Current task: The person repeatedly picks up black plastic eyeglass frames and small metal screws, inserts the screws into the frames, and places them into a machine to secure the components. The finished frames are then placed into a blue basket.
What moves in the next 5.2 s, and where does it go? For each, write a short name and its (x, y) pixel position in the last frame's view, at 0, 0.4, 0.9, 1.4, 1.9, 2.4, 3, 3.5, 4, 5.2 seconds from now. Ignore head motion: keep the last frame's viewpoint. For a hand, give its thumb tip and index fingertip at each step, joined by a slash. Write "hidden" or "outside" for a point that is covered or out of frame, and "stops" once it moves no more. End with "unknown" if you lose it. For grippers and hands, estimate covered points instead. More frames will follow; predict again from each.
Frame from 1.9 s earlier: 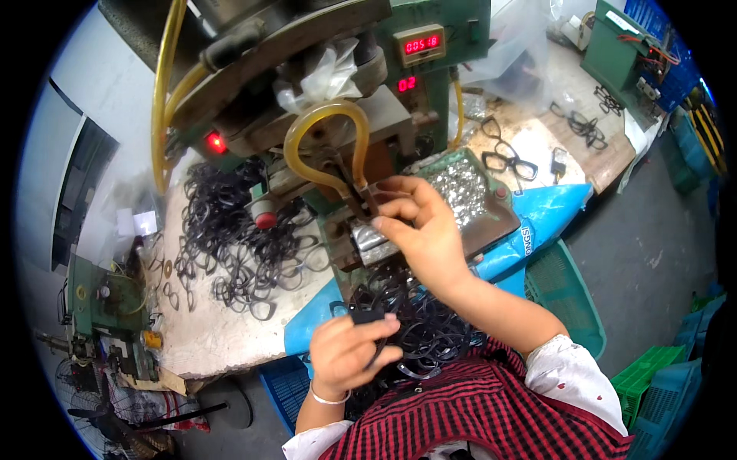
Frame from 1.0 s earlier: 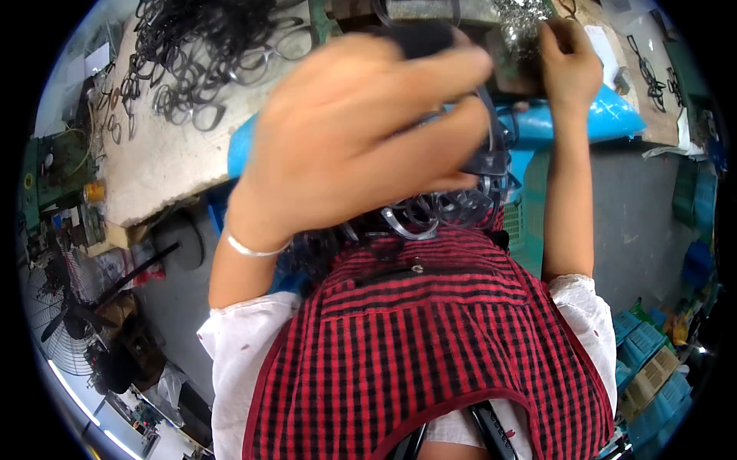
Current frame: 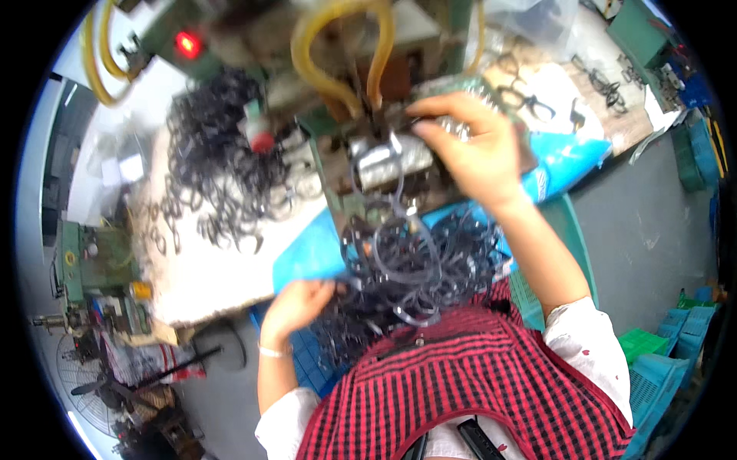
black plastic eyeglass frame: hidden (237, 228) (399, 211) (401, 208) (401, 208) (401, 208) (401, 208) hidden hidden hidden
black plastic eyeglass frame: hidden hidden hidden (235, 240) (235, 240) (242, 230) (202, 205) (181, 257) (293, 193) (401, 208)
left hand: (333, 285)/(330, 296) (226, 245)/(231, 223) (390, 237)/(409, 218) (349, 270)/(344, 251) (223, 239)/(220, 254) (218, 215)/(232, 216) (202, 218)/(205, 198) (190, 255)/(200, 221) (290, 201)/(295, 185) (291, 220)/(282, 192)
right hand: (428, 134)/(423, 115) (399, 137)/(412, 90) (476, 121)/(476, 100) (480, 126)/(484, 119) (480, 123)/(478, 115) (481, 116)/(477, 109) (395, 135)/(394, 99) (388, 143)/(394, 102) (405, 158)/(394, 99) (472, 119)/(472, 112)

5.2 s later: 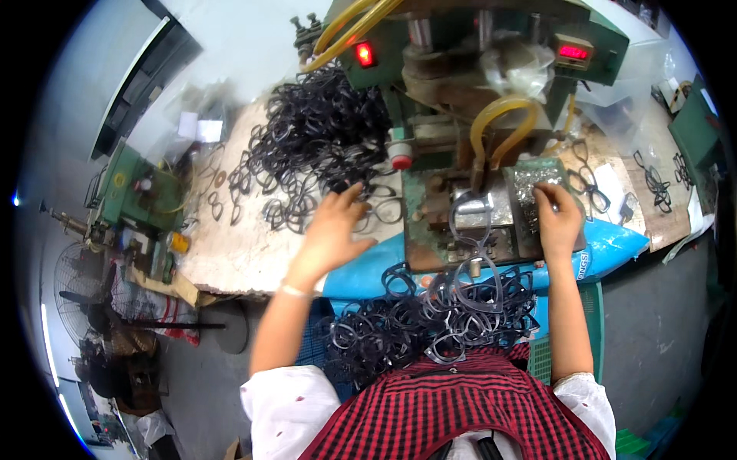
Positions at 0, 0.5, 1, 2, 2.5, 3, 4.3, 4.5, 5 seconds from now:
black plastic eyeglass frame: hidden (327, 221) (423, 265) (480, 249) (480, 249) (480, 249) hidden hidden hidden
black plastic eyeglass frame: hidden hidden hidden hidden hidden (332, 185) (476, 249) stops
left hand: (366, 236)/(366, 209) (332, 208)/(339, 210) (420, 251)/(436, 261) (417, 299)/(426, 298) (357, 174)/(357, 169) (340, 182)/(339, 180) (469, 285)/(485, 262) (284, 307)/(282, 300) (354, 195)/(353, 189)
right hand: (540, 195)/(542, 188) (546, 225)/(548, 213) (485, 193)/(503, 159) (543, 203)/(547, 200) (546, 200)/(547, 194) (519, 204)/(523, 184) (539, 204)/(545, 200) (543, 198)/(547, 194) (568, 228)/(572, 223)

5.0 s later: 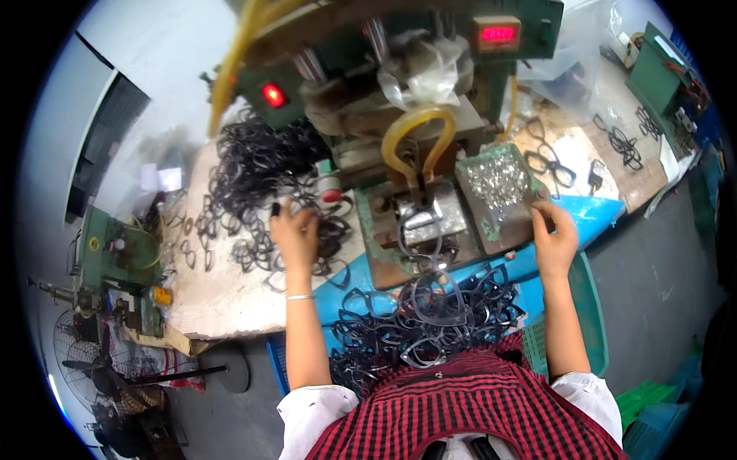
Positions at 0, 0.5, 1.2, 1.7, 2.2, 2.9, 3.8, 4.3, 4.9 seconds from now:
black plastic eyeglass frame: hidden (304, 231) (397, 263) (321, 172) (324, 172) (316, 179) (436, 259) stops
left hand: (314, 219)/(313, 213) (296, 222)/(298, 220) (403, 272)/(398, 264) (327, 204)/(329, 185) (312, 170)/(317, 151) (297, 193)/(303, 173) (428, 279)/(440, 268) (206, 283)/(200, 263) (296, 187)/(294, 191)
right hand: (536, 213)/(539, 207) (441, 197)/(446, 175) (442, 212)/(449, 164) (510, 180)/(515, 177) (507, 170)/(505, 167) (428, 205)/(446, 155) (513, 218)/(517, 214) (505, 181)/(507, 178) (540, 225)/(539, 216)

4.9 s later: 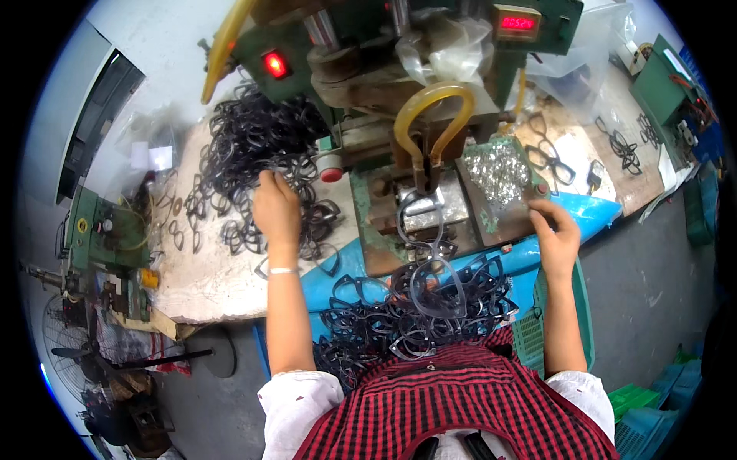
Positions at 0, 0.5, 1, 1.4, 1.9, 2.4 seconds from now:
black plastic eyeglass frame: hidden (278, 214) (293, 169) (424, 246) (442, 243) (442, 243)
left hand: (281, 175)/(279, 179) (263, 211)/(272, 212) (286, 186)/(290, 163) (415, 271)/(434, 256) (195, 333)/(190, 317) (321, 258)/(316, 263)
right hand: (532, 216)/(532, 208) (442, 188)/(441, 176) (420, 204)/(438, 152) (518, 192)/(524, 172) (508, 173)/(510, 168) (529, 204)/(530, 193)

